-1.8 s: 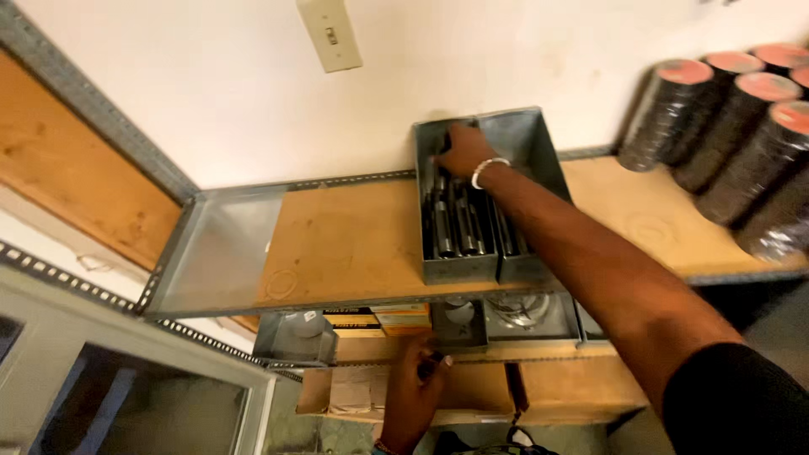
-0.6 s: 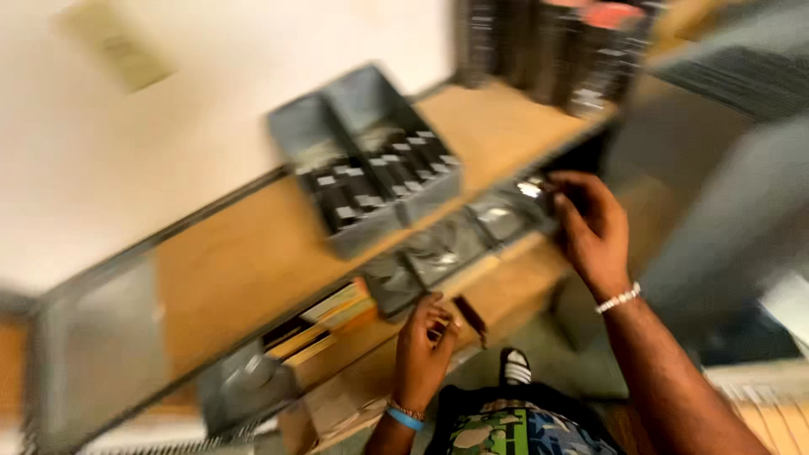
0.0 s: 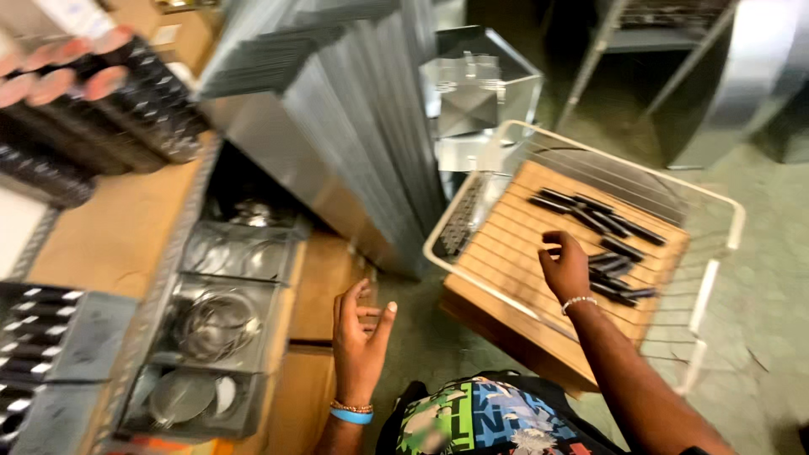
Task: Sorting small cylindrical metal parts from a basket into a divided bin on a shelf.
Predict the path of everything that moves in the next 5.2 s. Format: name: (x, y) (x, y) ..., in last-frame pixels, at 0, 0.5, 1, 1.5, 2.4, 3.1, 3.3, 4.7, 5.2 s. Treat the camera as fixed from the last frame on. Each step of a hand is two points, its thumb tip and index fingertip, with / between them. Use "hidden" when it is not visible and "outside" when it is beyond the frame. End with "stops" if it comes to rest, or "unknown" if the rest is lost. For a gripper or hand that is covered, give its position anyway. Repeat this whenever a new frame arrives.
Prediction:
short black metal stud: (583, 263) (581, 260) (573, 225) (346, 229) hidden hidden hidden hidden hidden
short black metal stud: hidden hidden hidden hidden hidden hidden hidden (584, 259) (454, 221)
left hand: (390, 307)/(369, 284) (491, 314)/(470, 293) (423, 334)/(400, 319) (279, 396)/(258, 384) (172, 425)/(150, 440) (182, 402)/(164, 401) (226, 370)/(204, 361) (426, 309)/(419, 301) (329, 333)/(317, 322)
right hand: (543, 250)/(544, 237) (571, 270)/(569, 254) (562, 221)/(560, 216) (362, 202)/(363, 170) outside (17, 251)/(4, 251) (204, 222)/(192, 215) (583, 262)/(586, 258) (462, 206)/(458, 197)

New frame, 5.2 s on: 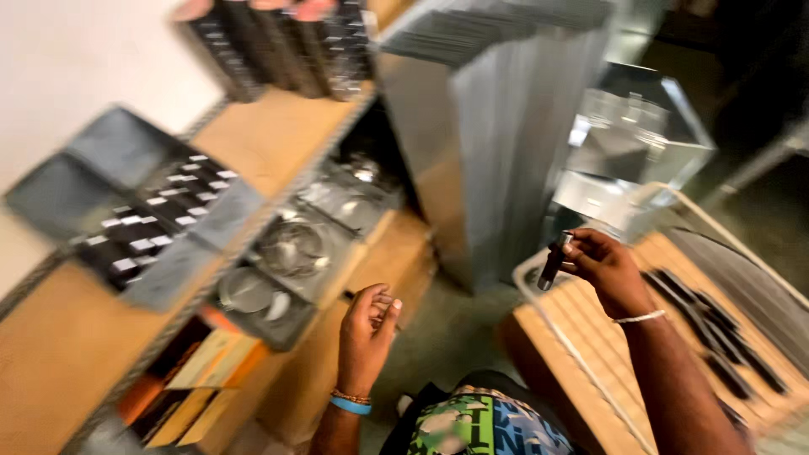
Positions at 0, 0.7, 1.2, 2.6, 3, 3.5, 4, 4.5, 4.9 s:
short black metal stud: (554, 260) (202, 141) hidden hidden hidden hidden hidden hidden hidden
short black metal stud: hidden hidden hidden hidden (665, 370) (679, 352) (550, 264) (309, 234) (82, 184)
left hand: (397, 305)/(389, 290) (248, 309)/(241, 302) (225, 315)/(218, 314) (448, 292)/(442, 270) (528, 330)/(517, 308) (525, 338)/(512, 318) (440, 311)/(430, 292) (268, 340)/(256, 327) (213, 347)/(204, 341)
right hand: (570, 250)/(569, 238) (179, 124)/(167, 108) (169, 180)/(174, 176) (681, 318)/(676, 308) (659, 380)/(668, 363) (671, 349)/(673, 339) (567, 242)/(563, 233) (300, 211)/(289, 200) (45, 166)/(41, 163)

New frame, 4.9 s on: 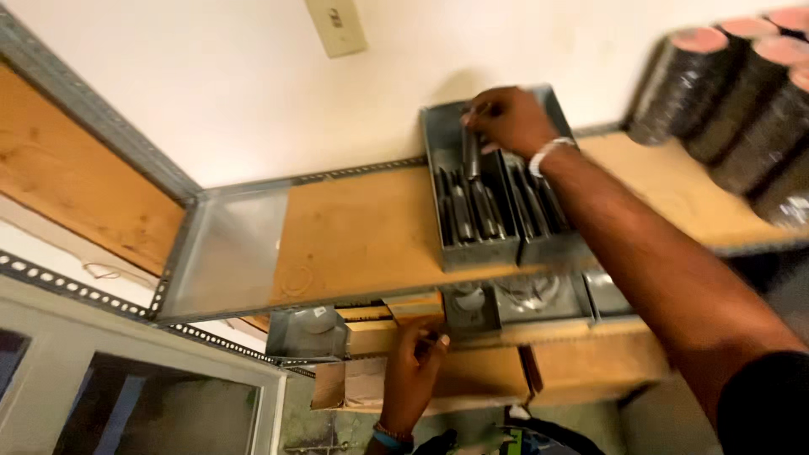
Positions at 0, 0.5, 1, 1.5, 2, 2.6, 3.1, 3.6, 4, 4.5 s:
short black metal stud: (471, 149) (435, 178) hidden hidden hidden hidden hidden hidden hidden hidden
short black metal stud: hidden hidden hidden outside outside outside outside (745, 376) (568, 141) hidden
left hand: (444, 338)/(437, 319) (429, 329)/(422, 317) (481, 342)/(477, 321) outside outside outside outside/(663, 437) (573, 383)/(554, 325) (545, 319)/(522, 288) (511, 304)/(484, 281)
right hand: (466, 123)/(464, 118) (441, 167)/(450, 167) (563, 194)/(558, 173) outside outside outside outside (691, 323)/(705, 290) (539, 130)/(544, 113) (497, 166)/(502, 168)

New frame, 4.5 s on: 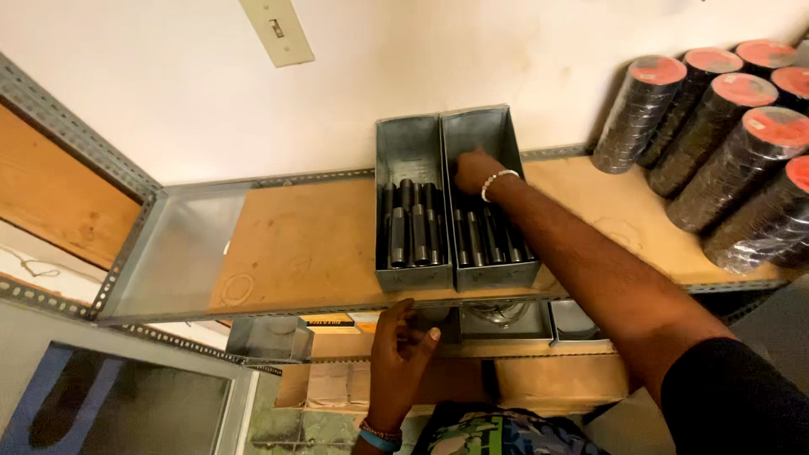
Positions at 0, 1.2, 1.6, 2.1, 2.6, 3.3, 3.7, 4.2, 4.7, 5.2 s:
short black metal stud: hidden outside outside outside outside (502, 195) (465, 176) hidden hidden hidden
left hand: (434, 330)/(415, 303) outside outside outside outside (413, 350)/(409, 318) (406, 316)/(394, 290) (408, 316)/(400, 290) (525, 438)/(532, 396) outside
right hand: (462, 178)/(468, 180) outside outside outside outside (511, 160)/(519, 145) (465, 173)/(473, 170) (489, 168)/(480, 151) outside outside

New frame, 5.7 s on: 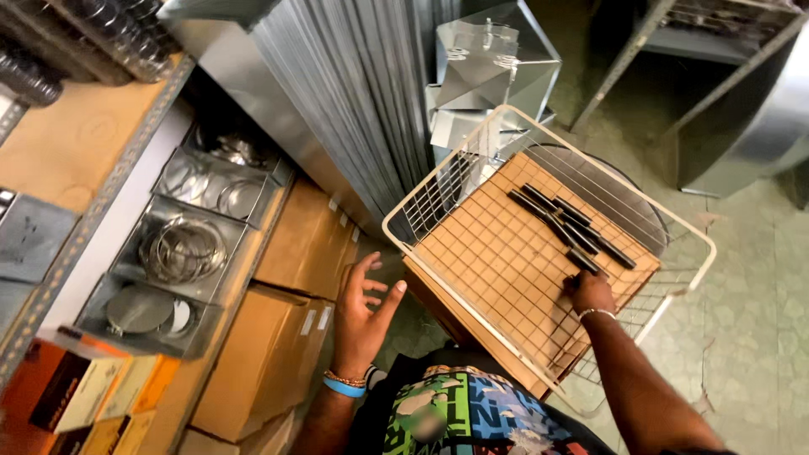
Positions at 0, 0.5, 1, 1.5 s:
short black metal stud: (573, 283) (442, 238) (167, 248) outside
left hand: (403, 284)/(378, 256) (309, 300)/(290, 275) (123, 344)/(98, 327) (75, 330)/(64, 330)
right hand: (568, 285)/(577, 280) (454, 227)/(452, 216) (212, 225)/(201, 198) outside

